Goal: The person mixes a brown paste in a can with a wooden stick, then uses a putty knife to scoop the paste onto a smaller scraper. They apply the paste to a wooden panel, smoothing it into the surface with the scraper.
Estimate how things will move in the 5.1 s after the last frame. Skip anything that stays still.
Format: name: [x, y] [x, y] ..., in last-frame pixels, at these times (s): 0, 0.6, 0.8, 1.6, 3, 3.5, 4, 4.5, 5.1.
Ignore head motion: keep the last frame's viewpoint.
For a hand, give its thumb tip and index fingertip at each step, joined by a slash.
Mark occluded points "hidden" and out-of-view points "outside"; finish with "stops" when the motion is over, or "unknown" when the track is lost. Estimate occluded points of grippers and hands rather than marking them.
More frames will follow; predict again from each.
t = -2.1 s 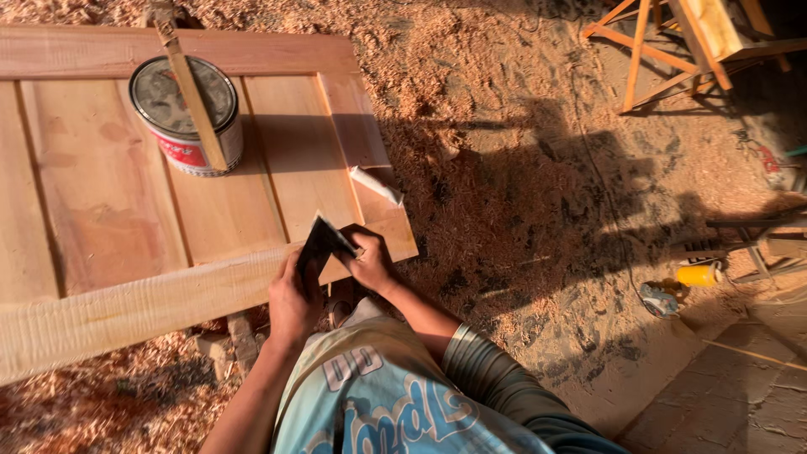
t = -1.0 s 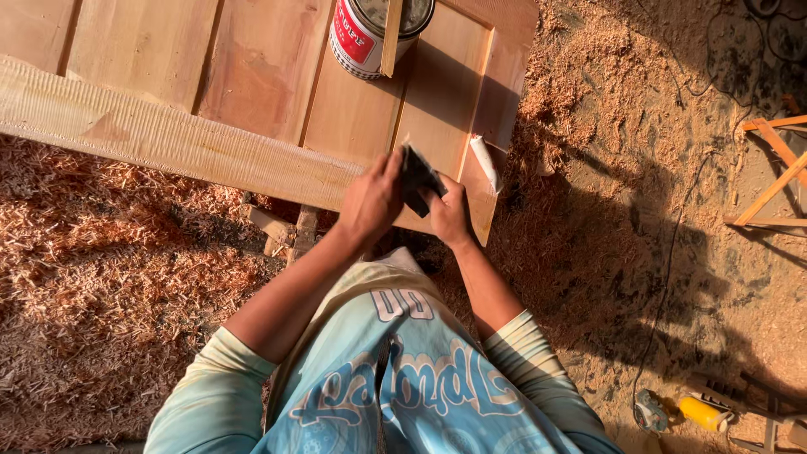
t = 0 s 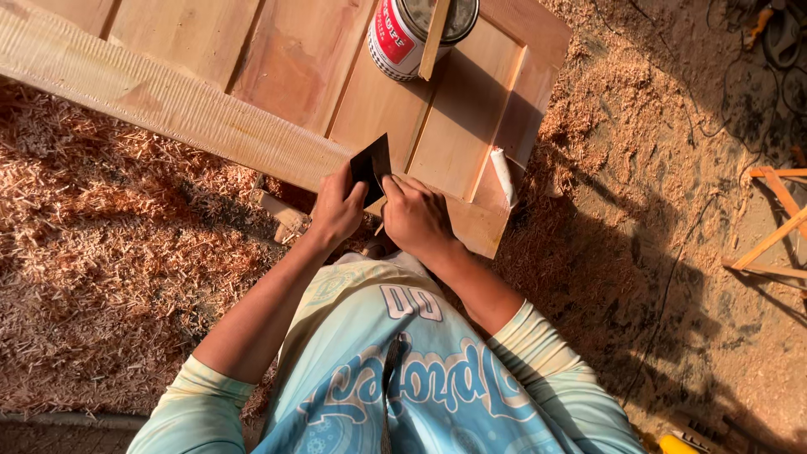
square metal scraper: [371, 169] [369, 168] [351, 165] [353, 203] [151, 321] [206, 295] [203, 306] [237, 309] [297, 196]
square metal scraper: [442, 171] [428, 160] [422, 155] [362, 168] [318, 238] [295, 241] [288, 207] [297, 230] [381, 199]
left hand: [359, 184]/[361, 167] [363, 196]/[363, 165] [335, 179]/[340, 158] [364, 183]/[363, 201] [124, 332]/[109, 325] [214, 307]/[196, 297] [191, 324]/[182, 315] [221, 319]/[214, 297] [285, 211]/[288, 187]
right hand: [394, 200]/[389, 181] [395, 183]/[393, 166] [428, 168]/[421, 151] [387, 199]/[360, 171] [240, 297]/[251, 280] [238, 289]/[236, 276] [238, 254]/[239, 246] [252, 247]/[258, 249] [402, 200]/[403, 201]

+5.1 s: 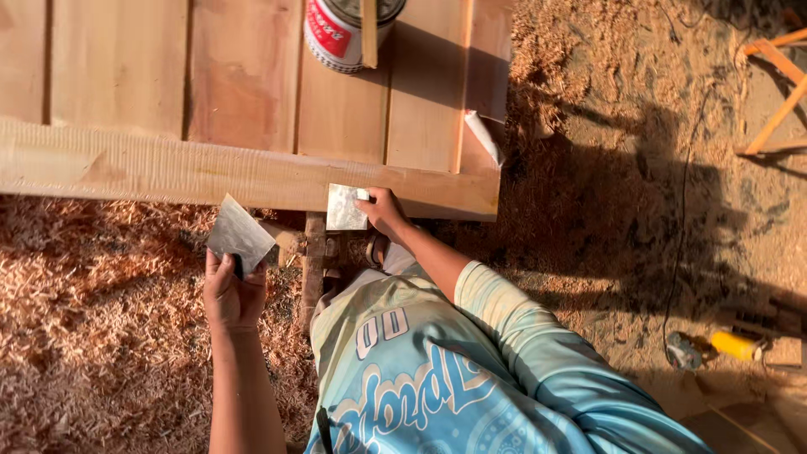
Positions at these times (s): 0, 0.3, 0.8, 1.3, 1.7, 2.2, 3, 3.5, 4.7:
square metal scraper: [240, 236] [355, 188] outside outside [372, 23] [314, 117] [317, 117] [355, 87] outside
square metal scraper: [348, 207] [393, 198] [393, 227] stops
red and white can of paste: [349, 28] [349, 28] [400, 9] [406, 30] [431, 45] [400, 68] stops
round metal can lid: [363, 6] [363, 6] [363, 6] [429, 2] [455, 5] [423, 12] [531, 19] [529, 21] [500, 49]
flat wooden stick: [369, 30] [369, 30] [369, 30] outside outside outside outside outside [461, 17]
left hand: [232, 254]/[229, 230] [343, 198]/[350, 192] outside [378, 7]/[385, 3] [374, 39]/[385, 34] [313, 128]/[329, 134] [317, 125]/[333, 133] [347, 95]/[355, 101] [365, 4]/outside
right hand: [357, 203]/[359, 203] [419, 190]/[435, 194] outside outside [466, 33]/outside [451, 18]/[465, 18] [544, 27]/[550, 21] [526, 29]/[530, 33] [449, 40]/[448, 37]

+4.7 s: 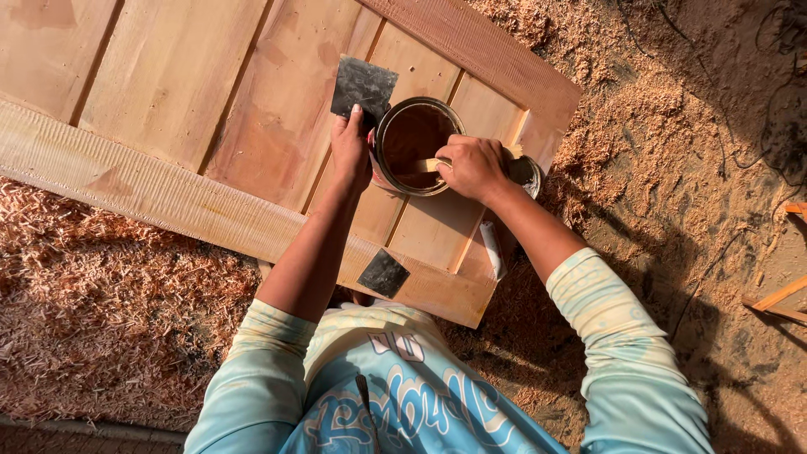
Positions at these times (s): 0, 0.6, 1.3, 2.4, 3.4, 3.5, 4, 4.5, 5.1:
square metal scraper: [363, 91] [316, 163] [377, 203] [361, 228] [297, 219] [300, 220] [289, 219] [346, 176] [391, 190]
flat wooden stick: [451, 161] [474, 160] [474, 216] [457, 231] [474, 179] [458, 163] [449, 166] [508, 184] [483, 215]
left hand: [355, 106]/[365, 100] [295, 157]/[300, 158] [344, 196]/[362, 186] [327, 212]/[348, 207] [267, 213]/[282, 204] [271, 217]/[285, 207] [260, 219]/[273, 210] [323, 169]/[334, 165] [351, 190]/[369, 176]
right hand: [441, 167]/[441, 160] [509, 172]/[513, 162] [514, 219]/[517, 211] [535, 234]/[500, 218] [481, 173]/[474, 172] [442, 150]/[445, 156] [461, 158]/[452, 151] [558, 186]/[551, 168] [532, 207]/[512, 199]

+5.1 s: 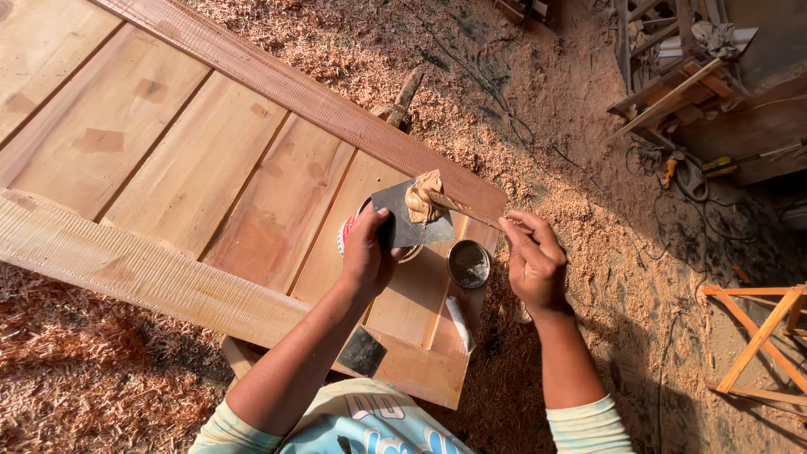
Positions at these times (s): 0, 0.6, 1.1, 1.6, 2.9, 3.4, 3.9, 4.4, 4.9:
square metal scraper: [411, 214] [406, 216] [371, 221] [353, 228] [367, 243] [369, 242] [368, 263] [370, 258] [401, 252]
square metal scraper: [362, 352] [362, 352] [362, 352] [362, 352] [389, 299] [389, 284] [386, 303] [482, 335] [513, 342]
flat wooden stick: [482, 218] [496, 245] [517, 235] [451, 228] [472, 182] stops
left hand: [383, 213]/[396, 204] [381, 216]/[389, 210] [354, 223]/[364, 222] [325, 231]/[335, 235] [311, 248]/[321, 247] [311, 245]/[323, 244] [325, 260]/[332, 250] [323, 255]/[322, 247] [451, 248]/[431, 244]
right hand: [513, 229]/[498, 220] [518, 258]/[498, 246] [542, 243]/[519, 230] [454, 230]/[451, 227] [391, 311]/[399, 277] [395, 275]/[396, 268] [388, 305]/[389, 290] [489, 328]/[479, 322] [509, 339]/[496, 332]

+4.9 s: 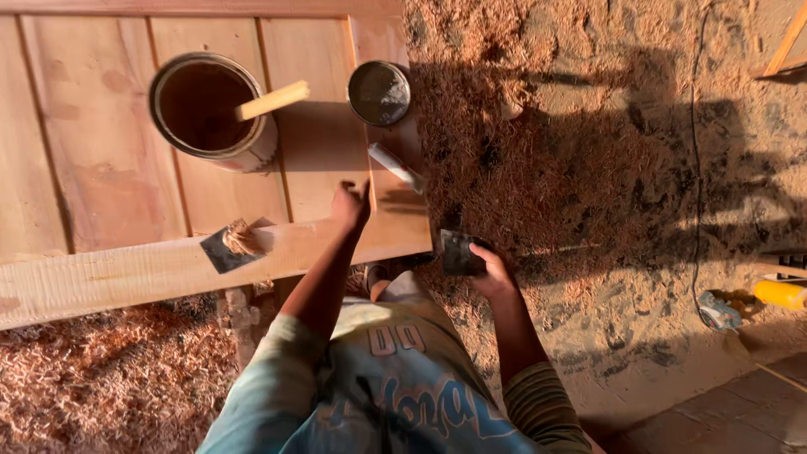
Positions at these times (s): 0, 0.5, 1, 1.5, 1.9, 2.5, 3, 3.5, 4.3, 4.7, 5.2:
square metal scraper: [236, 246] [236, 246] [236, 246] [236, 246] [236, 246] [236, 246] [236, 246] [236, 246] [154, 319] [135, 339] outside
square metal scraper: [463, 253] [498, 238] [481, 207] [448, 226] [457, 228] [458, 229] [463, 214] [461, 228] [280, 364] [255, 388] outside
small white tube: [395, 168] [399, 171] [389, 230] [378, 248] [385, 246] [388, 238] [367, 195] [368, 166] [360, 254] stops
left hand: [368, 174]/[348, 178] [403, 176]/[393, 159] [386, 238]/[385, 228] [368, 256]/[368, 245] [377, 253]/[373, 245] [382, 247]/[375, 234] [365, 204]/[358, 195] [366, 174]/[361, 152] [214, 294]/[191, 258] [217, 297]/[211, 284] [169, 406]/[181, 393]
right hand: [469, 246]/[456, 241] [495, 230]/[491, 229] [464, 201]/[467, 189] [445, 217]/[446, 204] [451, 218]/[453, 205] [448, 211]/[449, 202] [464, 200]/[467, 193] [471, 226]/[469, 220] [348, 302]/[343, 288] [344, 328]/[339, 308] [212, 408]/[186, 408]

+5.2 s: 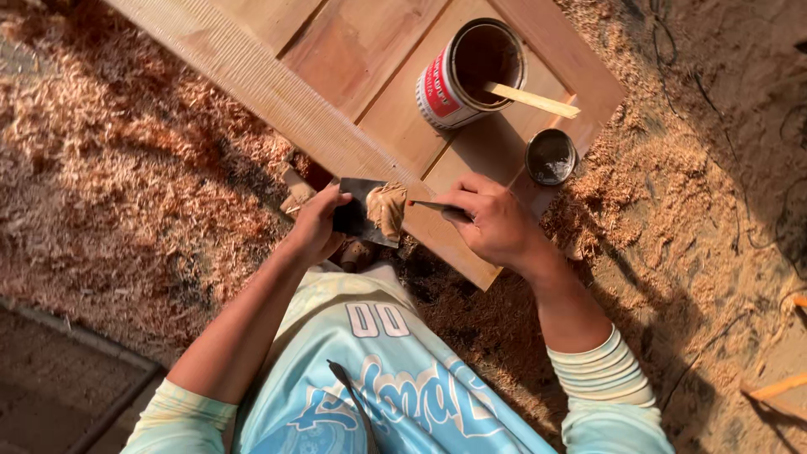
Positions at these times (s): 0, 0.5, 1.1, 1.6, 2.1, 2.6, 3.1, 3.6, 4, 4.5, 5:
square metal scraper: [368, 212] [254, 245] [193, 157] [226, 143] [229, 135] [212, 129] [215, 138] [224, 88] outside outside outside
square metal scraper: [438, 208] [378, 211] [330, 212] [364, 201] [374, 172] [390, 185] [390, 214] [438, 195] [448, 162] [459, 121] [387, 105]
left hand: [346, 192]/[357, 191] [342, 198]/[356, 197] [325, 161]/[337, 176] [336, 156]/[351, 167] [340, 152]/[346, 171] [335, 148]/[341, 155] [340, 161]/[340, 168] [343, 127]/[346, 133] [367, 91]/[371, 98] [379, 64]/[382, 69] outside/[352, 3]
right hand: [457, 219]/[443, 204] [398, 235]/[384, 225] [362, 212]/[338, 199] [386, 213]/[362, 198] [389, 198]/[365, 191] [404, 196]/[396, 183] [390, 230]/[385, 211] [449, 220]/[443, 202] [451, 176]/[454, 169] [460, 129]/[466, 114] [407, 99]/[407, 79]

